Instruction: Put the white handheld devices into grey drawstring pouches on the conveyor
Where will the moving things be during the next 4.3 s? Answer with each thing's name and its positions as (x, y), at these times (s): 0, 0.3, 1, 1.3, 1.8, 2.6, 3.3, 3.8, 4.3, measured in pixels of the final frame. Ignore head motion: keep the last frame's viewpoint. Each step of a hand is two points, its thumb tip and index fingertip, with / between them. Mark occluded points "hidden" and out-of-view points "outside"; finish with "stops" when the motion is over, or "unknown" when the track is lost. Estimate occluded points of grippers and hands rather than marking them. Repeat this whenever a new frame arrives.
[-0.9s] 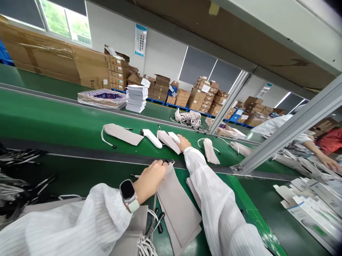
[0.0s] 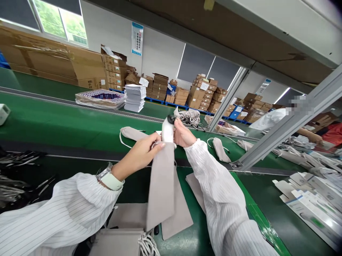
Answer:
grey drawstring pouch: (161, 183) (138, 177) (161, 173) (181, 132) (217, 151) stops
grey drawstring pouch: (178, 208) (178, 208) (178, 208) (178, 208) (178, 208) (176, 202) (156, 206) (145, 189) (136, 174)
white handheld device: (128, 131) (128, 131) (128, 131) (161, 136) (185, 139) (162, 136) (183, 128) (179, 128) hidden
left hand: (164, 144)/(160, 147) (153, 133)/(151, 136) (156, 126)/(151, 122) (171, 148)/(168, 132) (165, 175)/(166, 176) (159, 181)/(160, 174) (172, 167)/(163, 164) (173, 154)/(171, 153) (157, 140)/(153, 142)
right hand: (174, 120)/(167, 121) (160, 128)/(157, 140) (155, 159)/(147, 149) (176, 133)/(181, 124) (187, 142)/(186, 134) (167, 133)/(173, 121) (189, 118)/(195, 111) (186, 119)/(191, 114) (171, 130)/(167, 129)

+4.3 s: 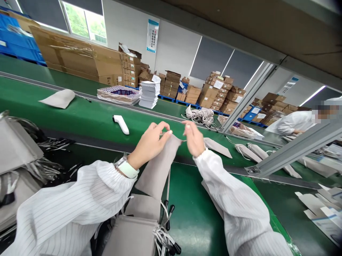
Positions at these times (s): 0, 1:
grey drawstring pouch: (159, 169) (196, 146)
left hand: (174, 136)/(169, 139) (149, 253)/(160, 227)
right hand: (188, 128)/(183, 127) (190, 142)/(194, 134)

